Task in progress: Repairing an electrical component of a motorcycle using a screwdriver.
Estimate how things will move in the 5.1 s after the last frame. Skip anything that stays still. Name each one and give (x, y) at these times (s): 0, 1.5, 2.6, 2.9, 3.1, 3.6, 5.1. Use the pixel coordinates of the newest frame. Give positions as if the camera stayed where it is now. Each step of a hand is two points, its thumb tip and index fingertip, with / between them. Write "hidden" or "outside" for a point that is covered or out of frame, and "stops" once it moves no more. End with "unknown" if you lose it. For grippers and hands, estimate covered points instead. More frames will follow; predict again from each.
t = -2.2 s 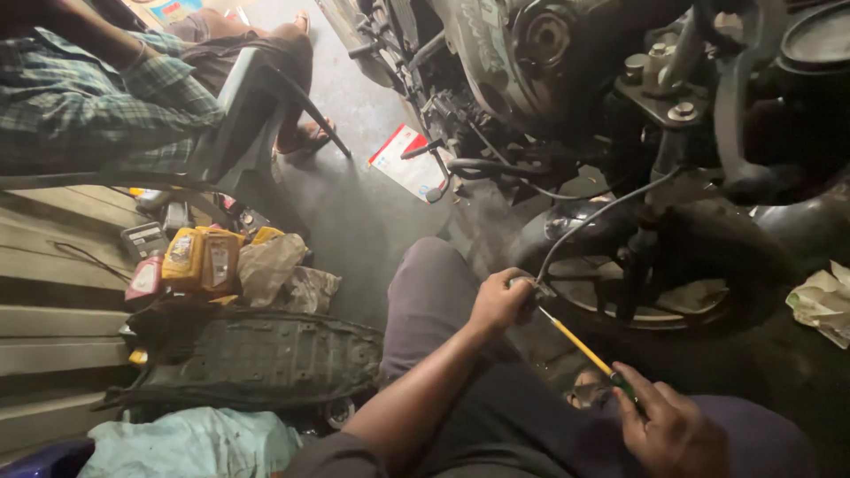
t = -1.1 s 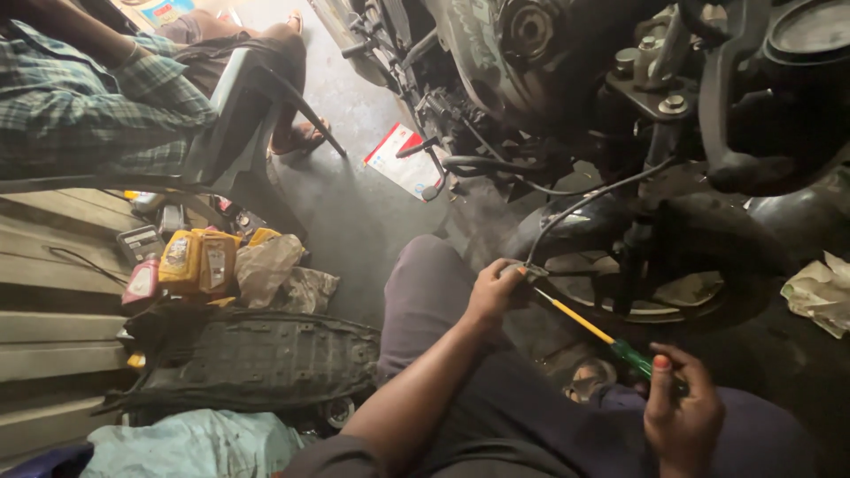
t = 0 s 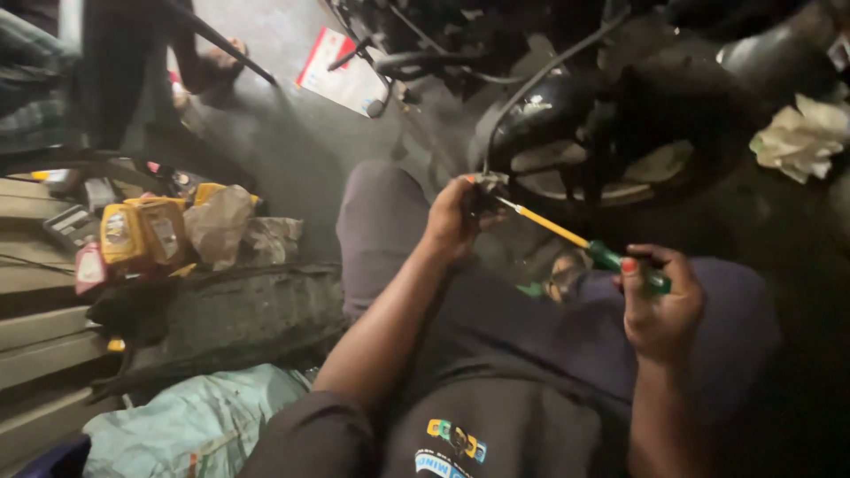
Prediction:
green-handled screwdriver with yellow shaft: (588, 246) (553, 244) (560, 256) (560, 257) (556, 259) (558, 258) (552, 255)
handlebar switch housing with cable: (486, 193) (508, 217) (517, 235) (519, 235) (518, 236) (519, 234) (507, 230)
left hand: (468, 178)/(495, 178) (480, 177)/(521, 202) (494, 204)/(528, 223) (494, 205)/(527, 226) (496, 207)/(527, 223) (501, 208)/(529, 221) (490, 198)/(518, 216)
right hand: (628, 262)/(634, 253) (522, 236)/(539, 230) (532, 256)/(543, 249) (533, 259)/(542, 248) (528, 258)/(538, 250) (527, 255)/(535, 248) (524, 248)/(519, 233)

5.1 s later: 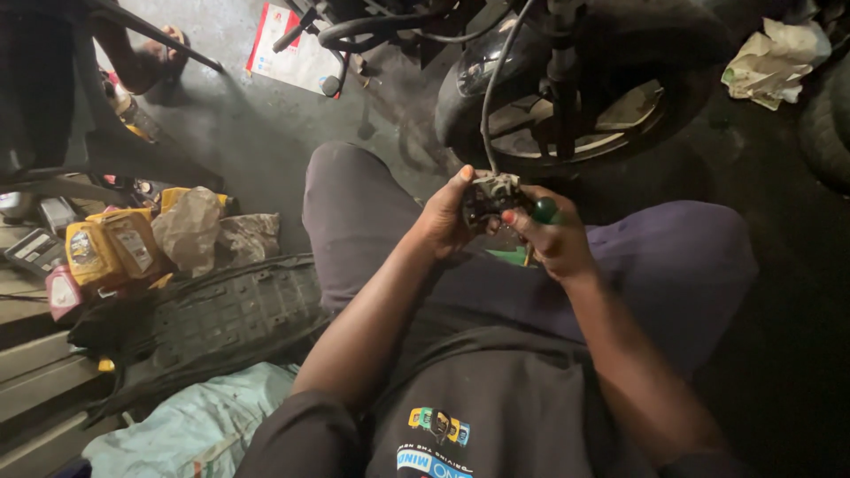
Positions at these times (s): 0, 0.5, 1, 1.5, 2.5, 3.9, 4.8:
green-handled screwdriver with yellow shaft: (541, 215) (541, 215) (526, 242) (506, 262) (525, 244) (531, 242) (528, 229)
handlebar switch housing with cable: (490, 197) (489, 197) (459, 201) (457, 201) (464, 201) (459, 204) (467, 204)
left hand: (466, 165)/(501, 178) (466, 162)/(501, 180) (448, 156)/(475, 187) (451, 158)/(478, 188) (452, 159)/(481, 183) (454, 160)/(481, 194) (453, 164)/(480, 183)
right hand: (510, 213)/(504, 197) (504, 214)/(508, 192) (489, 236)/(492, 211) (470, 254)/(478, 210) (493, 236)/(501, 202) (496, 235)/(500, 220) (495, 219)/(497, 205)

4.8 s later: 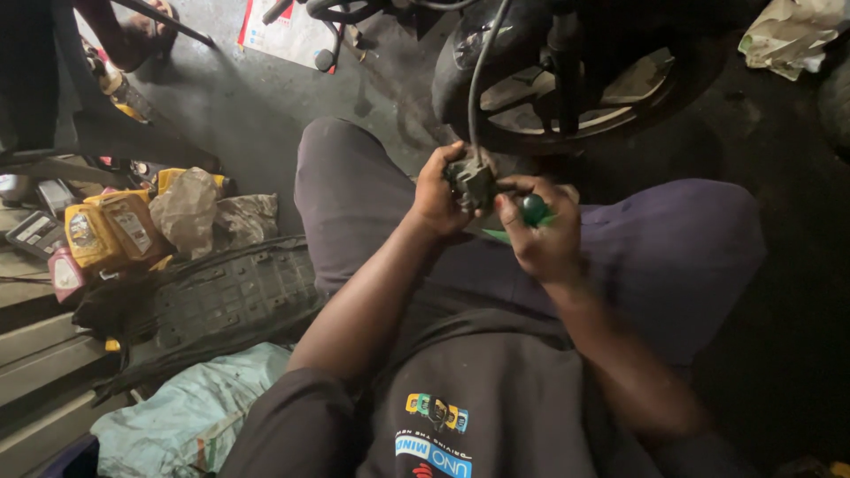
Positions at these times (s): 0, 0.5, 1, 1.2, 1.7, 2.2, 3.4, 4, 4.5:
green-handled screwdriver with yellow shaft: (533, 211) (529, 193) (533, 193) (532, 195) (537, 196) (537, 197) (542, 193) (542, 193) (572, 207)
handlebar switch housing with cable: (470, 185) (484, 173) stops
left hand: (455, 143)/(484, 163) (451, 151)/(472, 157) (449, 148)/(482, 157) (448, 147)/(484, 156) (450, 143)/(492, 163) (450, 141)/(492, 164) (451, 134)/(503, 159) (454, 136)/(506, 162) (445, 132)/(510, 151)
right hand: (498, 201)/(502, 186) (489, 196)/(502, 165) (493, 194)/(503, 169) (491, 197)/(505, 176) (497, 194)/(506, 170) (496, 195)/(507, 175) (508, 178)/(507, 170) (505, 179)/(506, 171) (612, 162)/(597, 149)

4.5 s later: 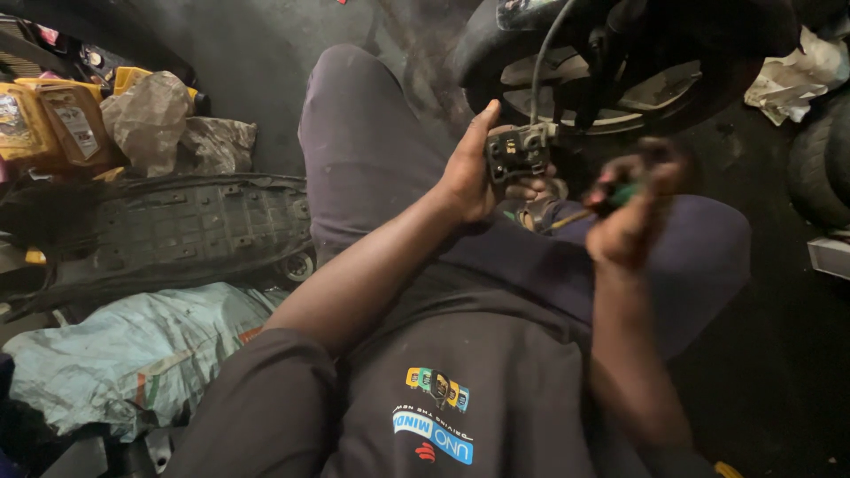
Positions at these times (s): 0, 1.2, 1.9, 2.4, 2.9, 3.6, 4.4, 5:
green-handled screwdriver with yellow shaft: (604, 203) (659, 189) (658, 205) (637, 194) (619, 195) (614, 194) (619, 197) (720, 197)
left hand: (488, 98)/(547, 133) (493, 114)/(545, 138) (486, 124)/(539, 143) (487, 124)/(537, 148) (487, 116)/(535, 142) (488, 111)/(533, 136) stops
right hand: (664, 165)/(640, 149) (839, 228)/(699, 178) (758, 233)/(708, 196) (797, 201)/(710, 148) (681, 185)/(704, 164) (649, 225)/(687, 166) (661, 222)/(703, 184) (729, 196)/(754, 179)

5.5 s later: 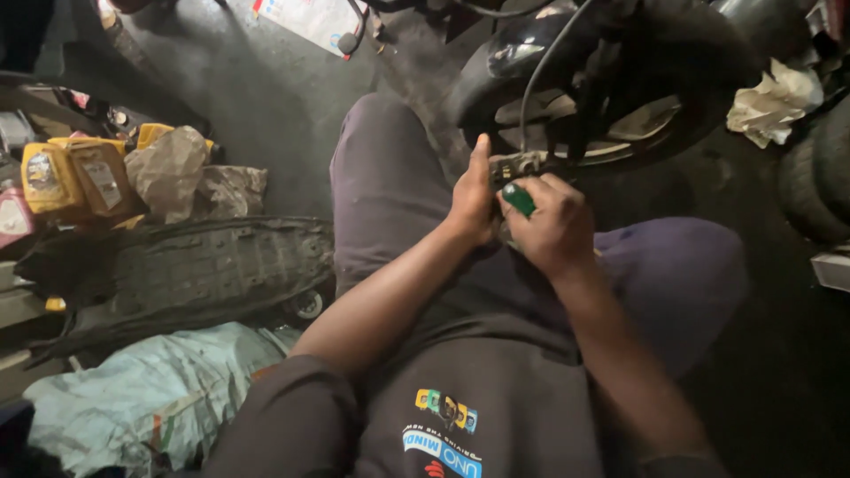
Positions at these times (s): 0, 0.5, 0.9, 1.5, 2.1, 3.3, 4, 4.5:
green-handled screwdriver with yellow shaft: (523, 204) (533, 197) (525, 289) (658, 220) (662, 196) (640, 190) stops
left hand: (480, 140)/(517, 161) (483, 131)/(520, 155) (476, 116)/(524, 147) (479, 126)/(533, 157) (482, 130)/(537, 159) (482, 133)/(530, 162) (481, 135)/(532, 158) (481, 140)/(531, 163)
right hand: (502, 195)/(513, 188) (511, 189)/(520, 178) (482, 293)/(481, 276) (669, 206)/(649, 206) (822, 218)/(685, 200) (778, 218)/(704, 177) (737, 206)/(722, 173) (751, 200)/(725, 173)

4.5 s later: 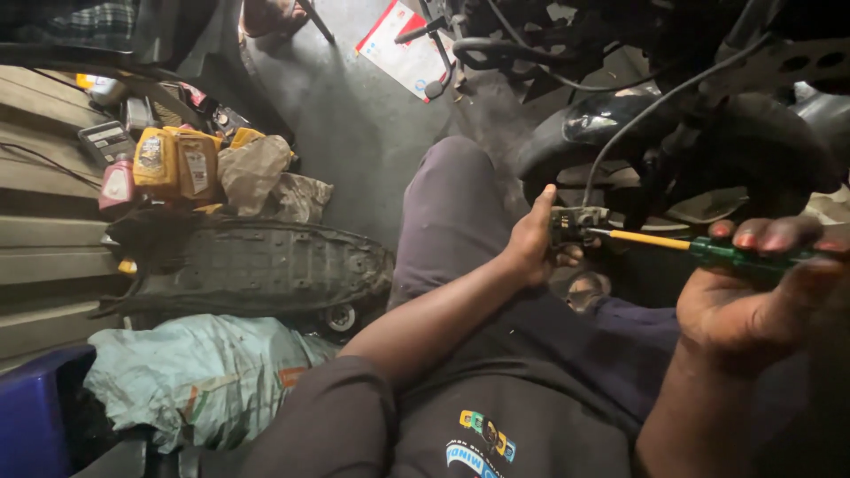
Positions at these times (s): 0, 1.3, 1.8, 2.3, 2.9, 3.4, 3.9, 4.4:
green-handled screwdriver with yellow shaft: (704, 248) (695, 254) (704, 255) (704, 256) (707, 256) (707, 259) (701, 264) (704, 270)
right hand: (821, 279)/(796, 250) (816, 287)/(760, 265) (831, 278)/(783, 254) (826, 285)/(782, 251) (840, 288)/(769, 248) outside/(768, 263) outside/(797, 237) (849, 316)/(778, 241)

